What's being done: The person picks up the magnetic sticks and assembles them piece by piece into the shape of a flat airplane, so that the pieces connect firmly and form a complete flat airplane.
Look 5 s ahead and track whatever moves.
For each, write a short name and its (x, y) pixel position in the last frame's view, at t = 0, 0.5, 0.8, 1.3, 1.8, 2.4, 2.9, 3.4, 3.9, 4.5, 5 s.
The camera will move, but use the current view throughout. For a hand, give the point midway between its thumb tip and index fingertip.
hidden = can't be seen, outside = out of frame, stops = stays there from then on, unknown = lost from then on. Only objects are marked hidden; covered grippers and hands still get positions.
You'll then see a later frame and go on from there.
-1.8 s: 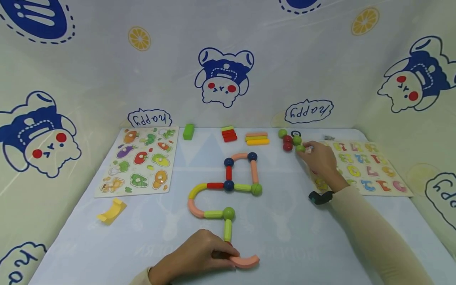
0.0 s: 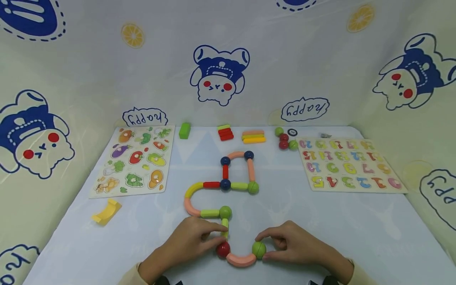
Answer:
green magnetic ball: (259, 249) (260, 250) (259, 249) (259, 252) (260, 251) (260, 251) (262, 251) (263, 252) (264, 253) (264, 256) (263, 258)
long orange-yellow magnetic stick: (254, 140) (254, 140) (254, 140) (254, 140) (252, 141) (261, 148) (267, 192) (258, 222) (258, 226) (260, 230) (259, 231)
left hand: (225, 238) (226, 212) (227, 213) (257, 250) (259, 253) (259, 253) (260, 253) (260, 254) (260, 256) (260, 258) (262, 261)
right hand: (260, 250) (260, 251) (261, 248) (262, 160) (254, 142) (263, 153) (266, 198) (255, 223) (254, 221) (255, 215) (254, 215)

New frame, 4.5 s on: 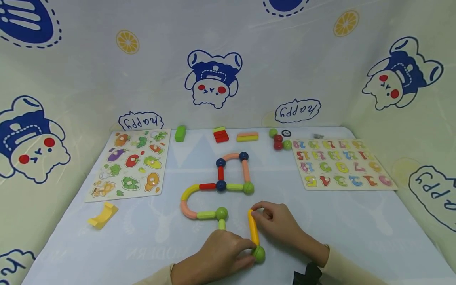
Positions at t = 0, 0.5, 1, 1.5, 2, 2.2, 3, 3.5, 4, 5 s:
green magnetic ball: (287, 145) (287, 145) (287, 145) (287, 145) (289, 147) (288, 153) (253, 206) (252, 209) stops
left hand: (255, 256) (257, 259) (258, 261) (257, 262) (258, 263) (258, 263) (258, 262) (224, 215) stops
right hand: (250, 214) (249, 215) (271, 160) (286, 138) (289, 147) (287, 154) (252, 209) (251, 210) (249, 212) (225, 142)

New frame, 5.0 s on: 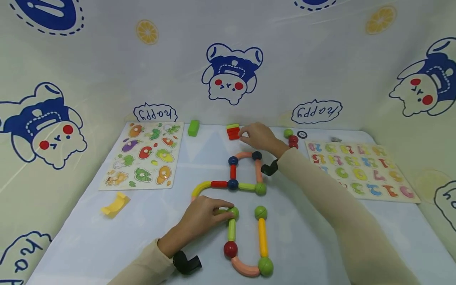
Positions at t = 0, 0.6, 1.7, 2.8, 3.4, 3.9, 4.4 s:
short red magnetic stick: (235, 137) (239, 140) (248, 210) (249, 214) stops
right hand: (238, 140) (239, 142) (247, 214) (252, 210) (271, 157) (260, 137) (261, 139)

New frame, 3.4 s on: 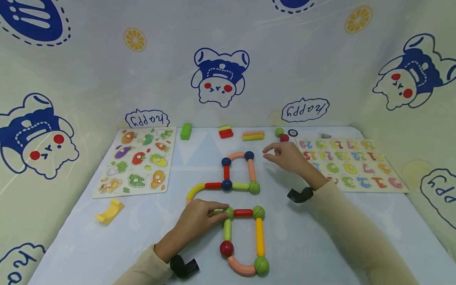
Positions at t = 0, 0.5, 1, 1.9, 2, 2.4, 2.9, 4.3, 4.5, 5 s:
long yellow magnetic stick: (253, 138) (250, 138) (251, 138) (275, 191) stops
long pink magnetic stick: (253, 134) (253, 134) (253, 134) (253, 134) (253, 134) (253, 134) (253, 134) (253, 132) (252, 133) (263, 142)
left hand: (228, 213) (228, 213) (228, 213) (229, 213) (229, 213) (228, 214) (240, 199) (254, 188) stops
right hand: (262, 156) (251, 137) (253, 139) (275, 196) (273, 197) (271, 195) (271, 194) (257, 132) (255, 134) (265, 146)

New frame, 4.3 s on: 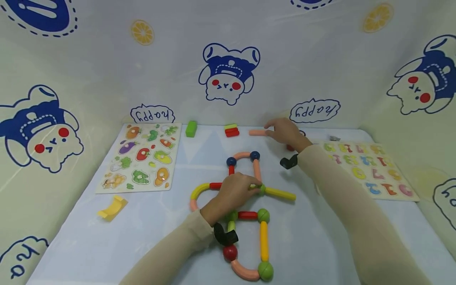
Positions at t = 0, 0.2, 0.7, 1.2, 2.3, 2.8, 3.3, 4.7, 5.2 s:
long pink magnetic stick: (260, 132) (259, 133) (270, 142) (288, 198) (284, 209) stops
red magnetic ball: hidden hidden hidden hidden hidden (292, 146) (292, 145) (302, 200) (302, 201)
left hand: (260, 190) (260, 190) (260, 191) (261, 191) (261, 191) (261, 191) (261, 191) (274, 215) (272, 219)
right hand: (264, 132) (262, 134) (272, 146) (290, 199) (304, 185) (295, 149) (291, 149) (302, 201) (302, 200)

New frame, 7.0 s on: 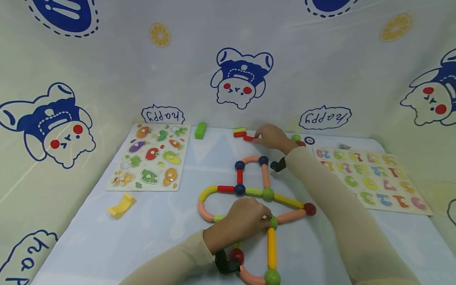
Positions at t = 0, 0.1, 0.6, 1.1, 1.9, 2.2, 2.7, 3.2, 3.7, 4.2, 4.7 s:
short red magnetic stick: (250, 139) (254, 137) (306, 176) (327, 204) (326, 204) (324, 200) stops
short red magnetic stick: (240, 135) (240, 135) (240, 135) (240, 135) (240, 135) (240, 135) (240, 135) (240, 135) (240, 135) (244, 140) (276, 150)
short light green magnetic stick: (239, 130) (239, 130) (239, 130) (239, 130) (239, 130) (239, 130) (239, 130) (239, 130) (239, 130) (240, 136) (243, 140)
right hand: (254, 141) (259, 142) (311, 177) (335, 208) (332, 204) (328, 198) (325, 195) (306, 161) (248, 138) (248, 143) (278, 155)

